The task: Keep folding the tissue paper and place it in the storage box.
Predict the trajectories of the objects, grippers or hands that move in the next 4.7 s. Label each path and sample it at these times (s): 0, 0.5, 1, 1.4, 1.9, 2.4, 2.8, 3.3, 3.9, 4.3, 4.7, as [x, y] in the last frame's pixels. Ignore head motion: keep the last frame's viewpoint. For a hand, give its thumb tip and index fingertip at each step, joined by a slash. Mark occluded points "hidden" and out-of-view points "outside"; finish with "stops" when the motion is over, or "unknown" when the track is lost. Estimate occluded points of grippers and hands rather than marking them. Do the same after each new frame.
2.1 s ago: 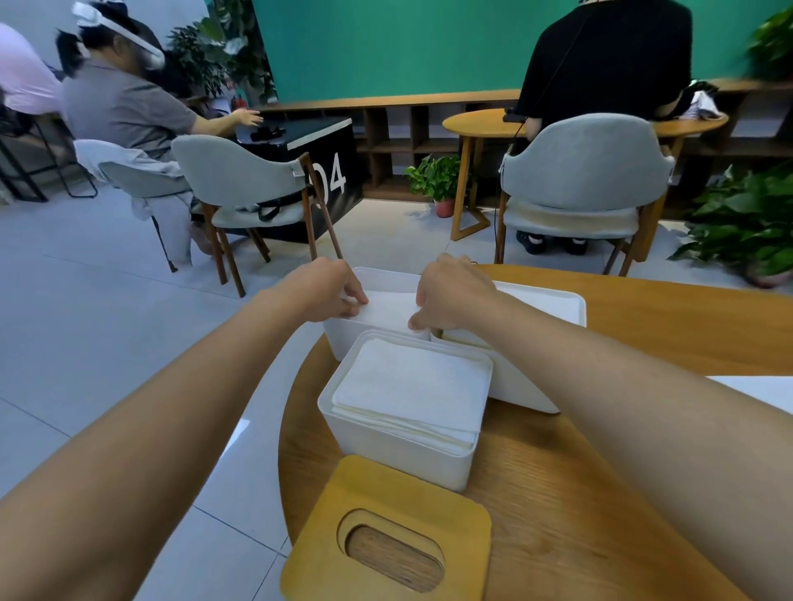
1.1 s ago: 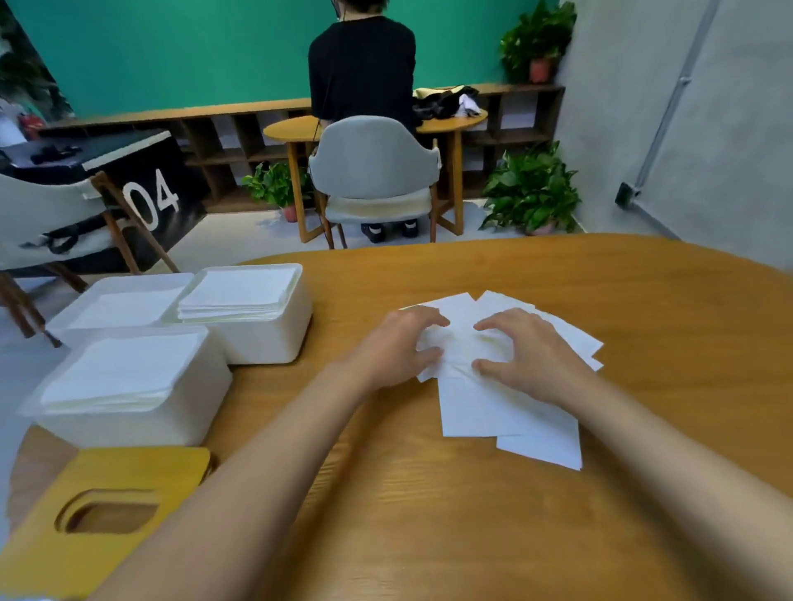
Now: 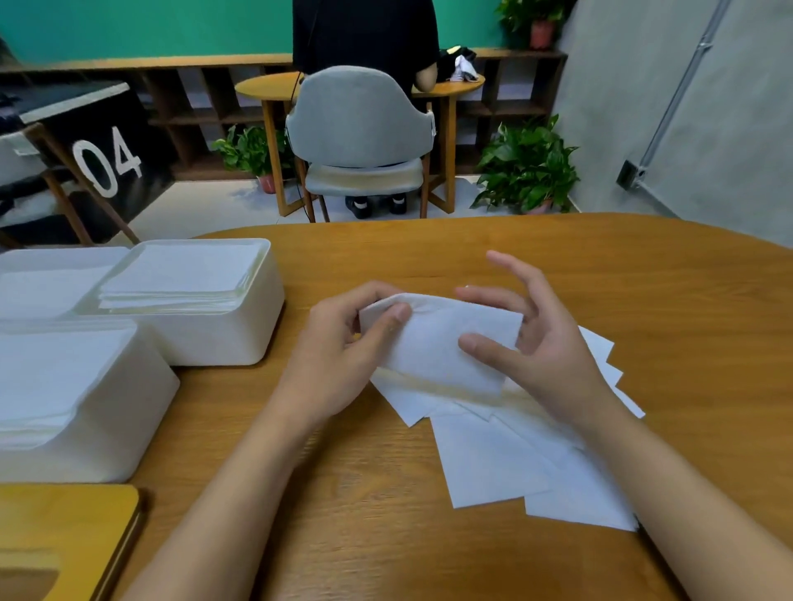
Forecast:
stack of white tissues: [444, 343] [473, 331] [512, 302] [500, 301] [479, 332] [471, 340] [469, 348] [462, 361] [457, 364] [459, 352] [501, 310]
left hand: [400, 303]/[414, 315] [439, 310]/[431, 295] [482, 383]/[486, 363] [433, 339]/[458, 329] [419, 321]/[427, 296] [441, 325]/[440, 304] [427, 324]/[428, 335] [431, 332]/[428, 338] [436, 335]/[438, 324] [442, 323]/[436, 293] [465, 369]/[451, 312]
right hand: [465, 343]/[488, 259] [495, 332]/[480, 324] [533, 314]/[510, 292] [524, 296]/[500, 297] [499, 327]/[489, 319] [486, 338]/[484, 333] [481, 343]/[472, 344] [470, 341]/[467, 348] [471, 347]/[466, 329] [482, 335]/[499, 265] [525, 317]/[504, 297]

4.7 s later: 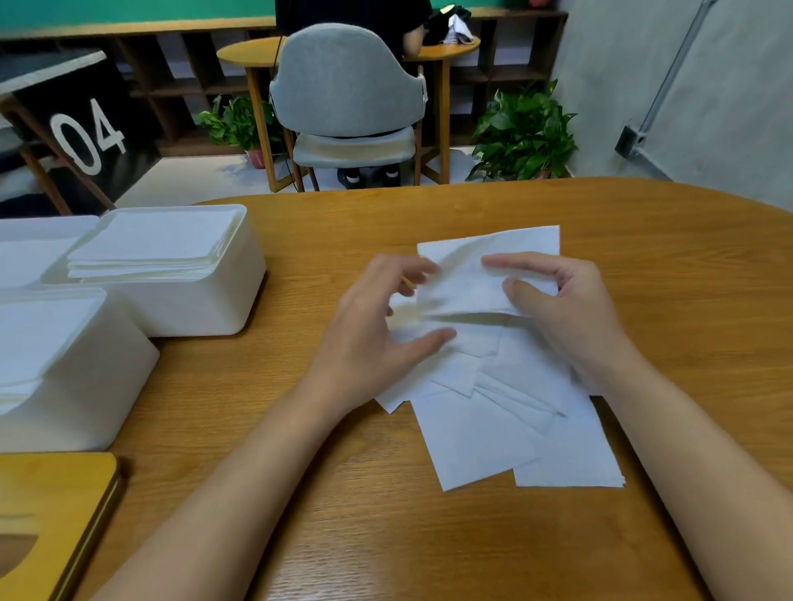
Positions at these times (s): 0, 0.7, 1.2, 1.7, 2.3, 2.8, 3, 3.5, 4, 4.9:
stack of white tissues: [486, 273] [486, 261] [480, 276] [449, 316] [460, 288] [491, 276] [488, 277] [455, 291] [431, 334] [478, 273]
left hand: [448, 332]/[433, 275] [435, 310]/[449, 300] [444, 306]/[434, 252] [432, 290]/[425, 238] [420, 283]/[400, 237] [457, 397]/[453, 343] [447, 366]/[453, 353] [430, 304]/[435, 278] [430, 299]/[425, 253] [442, 383]/[432, 343]
right hand: [510, 280]/[488, 259] [497, 273]/[484, 246] [480, 285]/[479, 279] [471, 301]/[458, 288] [485, 279]/[507, 220] [514, 282]/[494, 256] [512, 282]/[492, 257] [450, 320]/[443, 292] [438, 320]/[440, 240] [498, 286]/[478, 262]

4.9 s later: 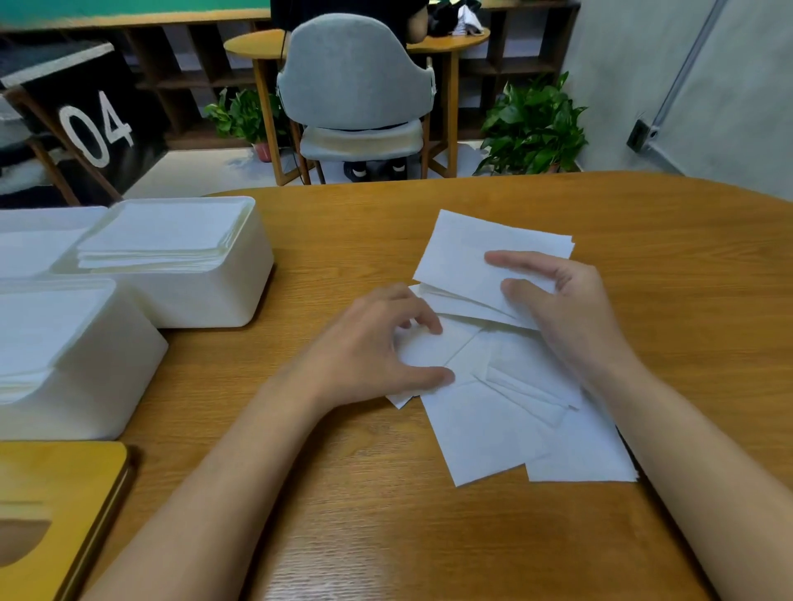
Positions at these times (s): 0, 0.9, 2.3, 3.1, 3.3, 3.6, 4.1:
stack of white tissues: [488, 268] [463, 299] [493, 273] [448, 310] [436, 330] [467, 288] [476, 275]
white tissue sheet: [481, 431] [481, 431] [464, 403] [450, 477] stops
left hand: [450, 378]/[440, 338] [418, 285]/[430, 276] [418, 359]/[432, 336] [435, 298]/[438, 265] [443, 301]/[436, 253] [437, 290]/[424, 279] [457, 436]/[464, 403]
right hand: [507, 280]/[488, 256] [457, 312]/[457, 309] [514, 289]/[490, 259] [455, 304]/[437, 294] [440, 316]/[432, 267] [488, 286]/[502, 217] [507, 278]/[497, 222]

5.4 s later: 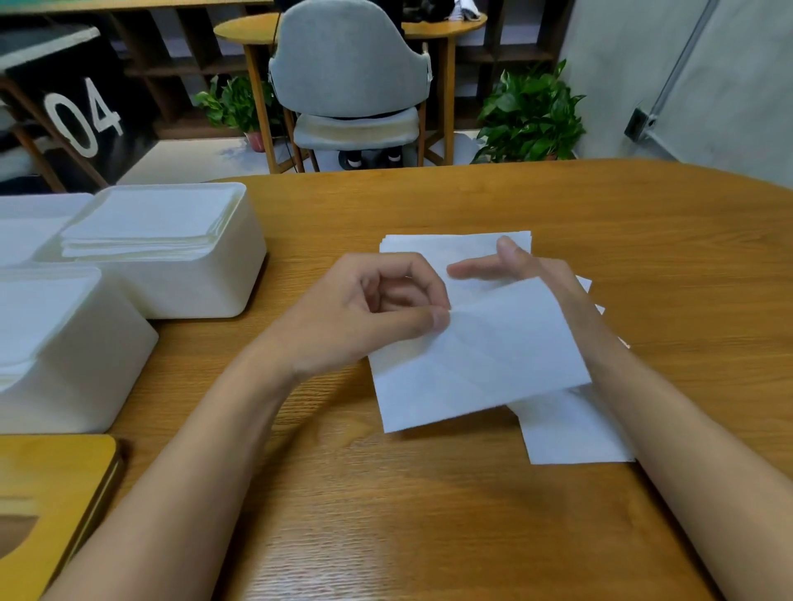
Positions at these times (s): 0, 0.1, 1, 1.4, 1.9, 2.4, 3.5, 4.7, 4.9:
stack of white tissues: [461, 263] [459, 261] [451, 293] [460, 293] [458, 305] [427, 330] [442, 284] outside outside
white tissue sheet: [477, 353] [472, 338] [446, 295] hidden hidden hidden hidden hidden hidden
left hand: [444, 319]/[439, 318] [436, 302]/[430, 305] [420, 278]/[401, 286] [442, 280]/[424, 246] [430, 269]/[418, 231] [435, 299]/[431, 235] [437, 302]/[405, 216] outside outside
right hand: [496, 238]/[457, 277] [518, 225]/[448, 286] [481, 276]/[489, 205] [481, 283]/[453, 284] [456, 294]/[459, 291] [439, 318]/[436, 272] [449, 307]/[495, 195] [28, 229]/[31, 171] outside

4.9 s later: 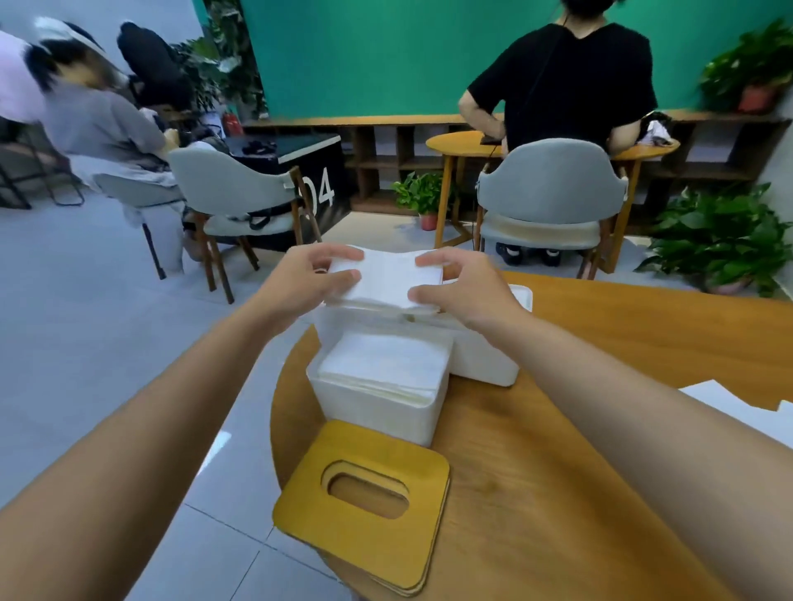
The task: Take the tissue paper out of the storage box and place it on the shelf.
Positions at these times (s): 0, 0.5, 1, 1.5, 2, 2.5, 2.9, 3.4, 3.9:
stack of white tissues: [385, 279] [365, 292] [370, 301] [373, 294] [373, 294] [373, 294] [373, 294] hidden hidden
stack of white tissues: [743, 411] [743, 411] [743, 411] [743, 411] [743, 411] outside outside outside outside
left hand: [359, 274]/[365, 258] [342, 290]/[351, 273] [341, 301]/[356, 285] [380, 266]/[400, 258] [667, 360]/[681, 345] outside [767, 489]/[749, 464] [732, 460]/[730, 420] [706, 421]/[708, 411]
right hand: [407, 291]/[416, 260] [379, 301]/[389, 279] [378, 308]/[396, 291] [433, 277]/[436, 256] [737, 383]/[731, 356] outside [778, 461]/[776, 428] [763, 482]/[747, 423] outside

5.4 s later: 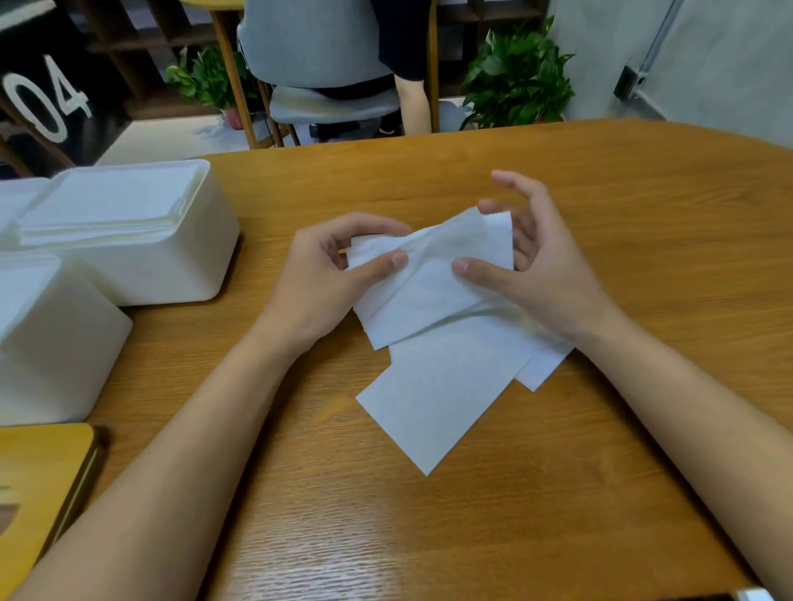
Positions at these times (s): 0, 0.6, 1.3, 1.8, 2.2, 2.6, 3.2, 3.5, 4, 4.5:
stack of white tissues: [431, 275] [444, 282] [437, 280] [485, 244] [479, 246] [474, 242] [433, 299] [488, 247] [484, 241] [442, 283]
white tissue sheet: [439, 394] [439, 394] [439, 394] [437, 383] [421, 362] [430, 338] [426, 306] hidden hidden hidden
left hand: [400, 259]/[401, 239] [424, 276]/[419, 253] [410, 258]/[406, 240] [453, 339]/[431, 291] [435, 336]/[431, 308] [433, 288]/[436, 283] [439, 260]/[424, 229] [427, 295]/[413, 272] [418, 303]/[412, 296] [418, 265]/[414, 257]
right hand: [457, 268]/[490, 179] [464, 263]/[453, 241] [468, 276]/[476, 178] [510, 254]/[489, 234] [507, 260]/[481, 235] [485, 238]/[465, 240] [444, 290]/[435, 289] [518, 246]/[538, 151] [516, 248]/[519, 166] [478, 246]/[476, 179]

